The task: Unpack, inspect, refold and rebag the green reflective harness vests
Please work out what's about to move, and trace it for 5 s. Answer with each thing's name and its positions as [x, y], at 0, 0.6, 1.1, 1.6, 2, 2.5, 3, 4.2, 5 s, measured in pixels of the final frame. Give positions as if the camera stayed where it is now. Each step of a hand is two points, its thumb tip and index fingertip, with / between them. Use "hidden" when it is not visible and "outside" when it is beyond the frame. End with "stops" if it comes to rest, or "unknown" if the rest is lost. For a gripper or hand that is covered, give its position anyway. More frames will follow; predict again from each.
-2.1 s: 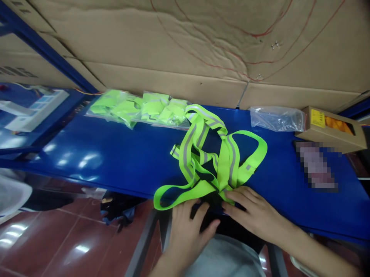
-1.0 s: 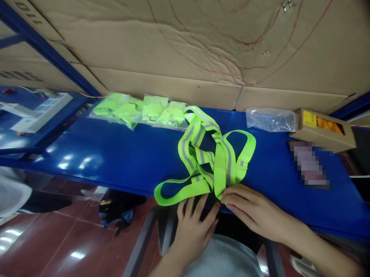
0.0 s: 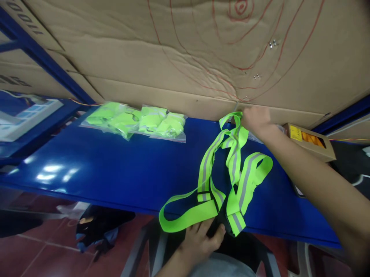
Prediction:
green reflective harness vest: [223, 171] [227, 180] [227, 175] [228, 161] [231, 176] [227, 165] [230, 179] [227, 173] [232, 166]
left hand: [220, 226]/[222, 226] [223, 226]/[223, 224] [222, 225]/[224, 225] [222, 226]/[222, 225] [224, 226]/[224, 224] [225, 236]/[221, 228] [239, 238]/[227, 225] [224, 227]/[226, 217] [204, 180]/[197, 171]
right hand: [243, 116]/[247, 115] [210, 177]/[202, 168] [226, 134]/[219, 135] [208, 179]/[198, 188] [239, 157]/[226, 160] [223, 188]/[220, 180] [210, 172]/[211, 155] [215, 182]/[212, 165] [214, 176]/[212, 157]

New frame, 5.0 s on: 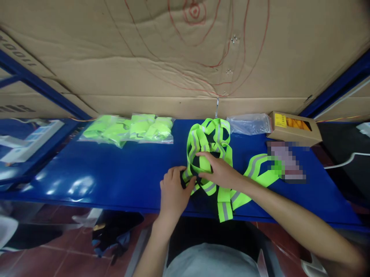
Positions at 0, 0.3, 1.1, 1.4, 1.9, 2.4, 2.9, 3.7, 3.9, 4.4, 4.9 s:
green reflective harness vest: [217, 160] [215, 164] [214, 167] [211, 168] [210, 169] [214, 169] [215, 170] [219, 171] [218, 168] [221, 168] [223, 170]
left hand: [192, 176]/[185, 168] [194, 174]/[172, 158] [188, 177]/[166, 162] [173, 173]/[161, 165] [173, 174]/[164, 168] [188, 183]/[175, 166] [181, 179]/[175, 170] [203, 197]/[210, 178] [201, 193]/[198, 170] [209, 186]/[210, 175] [210, 186]/[203, 172]
right hand: [199, 171]/[196, 154] [205, 163]/[204, 143] [212, 142]/[202, 148] [210, 160]/[204, 150] [208, 182]/[202, 167] [202, 163]/[205, 165] [207, 157]/[209, 157] [208, 153]/[211, 154] [212, 149]/[209, 145] [214, 150]/[210, 151] [210, 153]/[214, 156]

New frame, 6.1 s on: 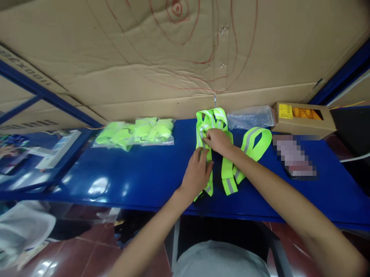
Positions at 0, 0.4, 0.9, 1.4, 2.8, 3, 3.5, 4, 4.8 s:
green reflective harness vest: [221, 154] [221, 146] [218, 146] [213, 145] [211, 148] stops
left hand: [211, 162]/[210, 151] [211, 162]/[210, 155] [206, 173]/[207, 163] [205, 176]/[205, 164] [203, 174]/[204, 167] [204, 174]/[204, 167] [202, 175]/[205, 169] [204, 179]/[213, 171] [204, 176]/[206, 158]
right hand: [206, 139]/[208, 140] [211, 130]/[208, 126] [201, 130]/[206, 129] [206, 121]/[201, 117] [194, 127]/[202, 129] [194, 121]/[198, 121] [211, 130]/[200, 125] [204, 128]/[199, 127] [203, 134]/[200, 131]

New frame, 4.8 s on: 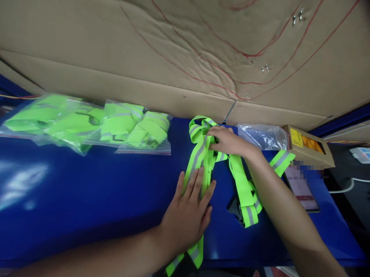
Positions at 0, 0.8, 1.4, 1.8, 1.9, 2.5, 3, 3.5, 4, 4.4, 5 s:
right hand: [210, 145]/[206, 140] [211, 141]/[209, 143] [220, 138]/[209, 131] [220, 140]/[213, 129] [221, 145]/[216, 134] [230, 153]/[221, 150] [232, 162]/[232, 154] [240, 150]/[239, 149] [237, 146]/[232, 146] [229, 188]/[226, 168] [231, 216]/[227, 200]

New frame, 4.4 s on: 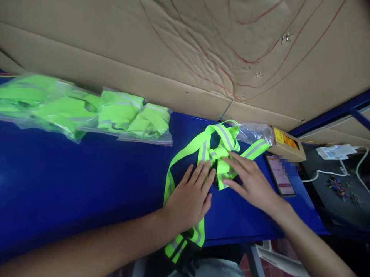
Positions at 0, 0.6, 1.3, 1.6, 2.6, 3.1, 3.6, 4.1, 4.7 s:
green reflective harness vest: [211, 160] [217, 158] [222, 160] [223, 164] [224, 177] [219, 170] [220, 171] [211, 174] [213, 169]
left hand: [213, 193]/[217, 171] [211, 187]/[212, 167] [210, 166]/[208, 150] [197, 211]/[213, 203] [224, 246]/[236, 236] [237, 239]/[241, 236] [244, 249]/[243, 239] [222, 234]/[226, 224] [198, 233]/[206, 228]
right hand: [227, 175]/[223, 158] [227, 200]/[224, 187] [257, 202]/[263, 195] [248, 219]/[231, 201] [262, 216]/[255, 198] [235, 128]/[233, 125] [229, 109]/[219, 105] [212, 131]/[205, 120] [234, 114]/[232, 110]

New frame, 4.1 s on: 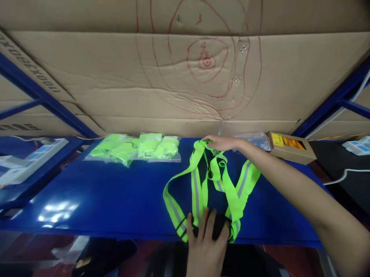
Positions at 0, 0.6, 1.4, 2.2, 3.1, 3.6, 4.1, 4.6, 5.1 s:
green reflective harness vest: [211, 181] [212, 177] [211, 177] [202, 183] [208, 183] [203, 184] [207, 184] stops
left hand: [225, 235]/[228, 224] [205, 233]/[210, 227] [192, 229]/[206, 224] [192, 238]/[194, 227] [180, 190]/[184, 183] [200, 143]/[207, 141] [208, 143]/[206, 138] [201, 135]/[199, 131] [171, 216]/[171, 198]
right hand: [209, 147]/[204, 140] [225, 130]/[224, 127] [237, 122]/[233, 116] [218, 154]/[213, 150] [221, 148]/[212, 148] [224, 152]/[218, 148] [224, 152]/[214, 147] [231, 153]/[214, 149] [231, 234]/[211, 223]

